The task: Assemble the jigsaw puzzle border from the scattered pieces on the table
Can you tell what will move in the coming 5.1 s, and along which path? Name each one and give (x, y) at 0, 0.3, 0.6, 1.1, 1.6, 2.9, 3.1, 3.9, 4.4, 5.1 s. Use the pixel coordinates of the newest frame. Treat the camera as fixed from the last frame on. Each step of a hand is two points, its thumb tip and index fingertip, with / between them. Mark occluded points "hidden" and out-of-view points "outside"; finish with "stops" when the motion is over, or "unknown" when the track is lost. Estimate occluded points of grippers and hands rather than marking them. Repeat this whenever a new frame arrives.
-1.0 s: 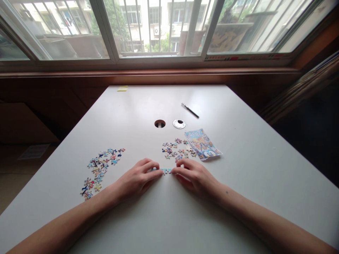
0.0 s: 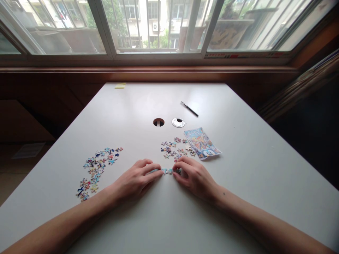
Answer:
left hand: (154, 179)/(165, 173) (155, 179)/(165, 173) (154, 179)/(165, 173) (154, 178)/(166, 173) (152, 176)/(163, 171) (154, 182)/(165, 175) (154, 184)/(167, 177) (156, 182)/(165, 180) (149, 171)/(155, 172) (150, 174)/(156, 175)
right hand: (176, 172)/(175, 171) (175, 171)/(173, 171) (176, 173)/(171, 173) (176, 174)/(169, 172) (179, 172)/(171, 170) (180, 179)/(168, 173) (178, 181)/(166, 174) (178, 180)/(167, 173) (189, 151)/(188, 148) (192, 147)/(190, 147)

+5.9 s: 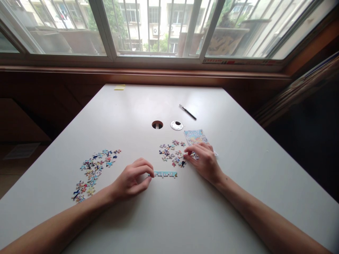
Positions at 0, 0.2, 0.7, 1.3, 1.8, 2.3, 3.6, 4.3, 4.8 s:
left hand: (149, 177)/(154, 179) (149, 177)/(154, 180) (149, 178)/(154, 180) (146, 175)/(151, 178) (148, 176)/(152, 173) stops
right hand: (187, 154)/(186, 154) (183, 159)/(181, 156) (184, 158)/(183, 156) (189, 157)/(184, 155) (178, 178)/(176, 175) (179, 186)/(183, 189) (178, 188)/(187, 192) stops

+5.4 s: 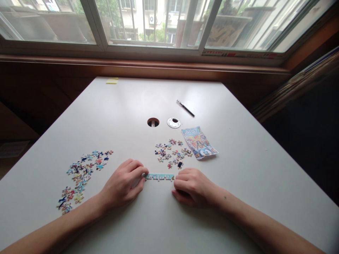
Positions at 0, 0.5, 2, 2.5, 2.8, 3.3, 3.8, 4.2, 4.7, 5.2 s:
light blue strip of joined puzzle pieces: (160, 176) (160, 177) (159, 177) (159, 177) (154, 177) (155, 178) (154, 177) (151, 176) stops
blue puzzle edge piece: hidden hidden (168, 181) (152, 182) (142, 183) (146, 194) (146, 191) (147, 183) stops
left hand: (142, 178)/(148, 176) (142, 178)/(148, 176) (146, 188)/(154, 183) (148, 198)/(161, 194) (144, 187)/(141, 179) (143, 195)/(150, 193) (140, 192)/(144, 191) (142, 184)/(146, 184) (141, 184)/(146, 183) (137, 187)/(146, 185)
right hand: (174, 191)/(184, 195) (176, 186)/(184, 192) (177, 182)/(173, 180) (173, 196)/(164, 194) (173, 187)/(165, 180) (173, 189)/(166, 181) (171, 193)/(163, 182) (166, 208)/(153, 185) stops

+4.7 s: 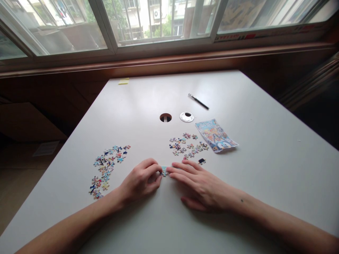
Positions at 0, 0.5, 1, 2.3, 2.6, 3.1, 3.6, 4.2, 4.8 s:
light blue strip of joined puzzle pieces: (167, 169) (167, 169) (166, 169) (166, 168) (166, 168) (166, 169) (167, 169) (168, 168) (176, 169)
right hand: (184, 198)/(169, 175) (185, 198)/(170, 178) (185, 198)/(169, 177) (185, 197)/(169, 177) (185, 197)/(169, 177) (185, 198)/(170, 177) (185, 198)/(170, 177) (187, 196)/(171, 176) (210, 150)/(206, 147)

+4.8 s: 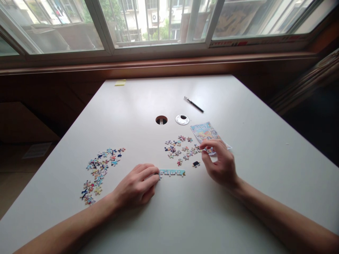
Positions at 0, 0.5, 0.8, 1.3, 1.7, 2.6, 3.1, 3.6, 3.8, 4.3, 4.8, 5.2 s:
multicolored puzzle edge piece: (186, 157) (186, 157) (186, 157) (186, 157) (186, 157) (186, 157) (187, 158) (188, 163) (185, 169) (173, 176) (160, 183) (159, 179)
left hand: (152, 183)/(160, 182) (152, 184)/(160, 183) (152, 183)/(160, 182) (152, 183)/(160, 183) (152, 183)/(160, 183) (152, 183)/(160, 182) (152, 183)/(160, 183) (153, 183)/(161, 183) (153, 183)/(160, 182) (168, 214)/(171, 219) (154, 187)/(161, 187) (154, 183)/(159, 185)
right hand: (204, 153)/(200, 150) (196, 155)/(192, 152) (194, 155)/(191, 152) (195, 156)/(189, 155) (195, 157)/(188, 155) (191, 159)/(191, 157) (192, 158)/(191, 157) (192, 163)/(192, 165) (192, 173)/(187, 174) (181, 216)/(179, 224) (180, 188)/(169, 175) (180, 188)/(170, 175)

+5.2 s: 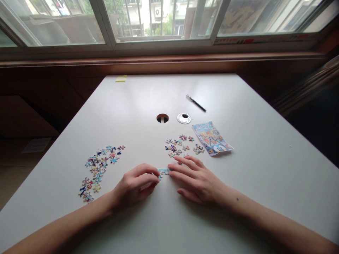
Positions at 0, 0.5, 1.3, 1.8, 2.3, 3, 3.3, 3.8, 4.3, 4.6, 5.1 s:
multicolored puzzle edge piece: (159, 178) (159, 179) (155, 167) (158, 183) stops
left hand: (153, 182)/(159, 185) (153, 182)/(159, 184) (151, 172)/(154, 174) (153, 187)/(160, 188) (154, 186)/(161, 188) (154, 185)/(159, 187) (154, 185)/(161, 185) (153, 184)/(161, 181) stops

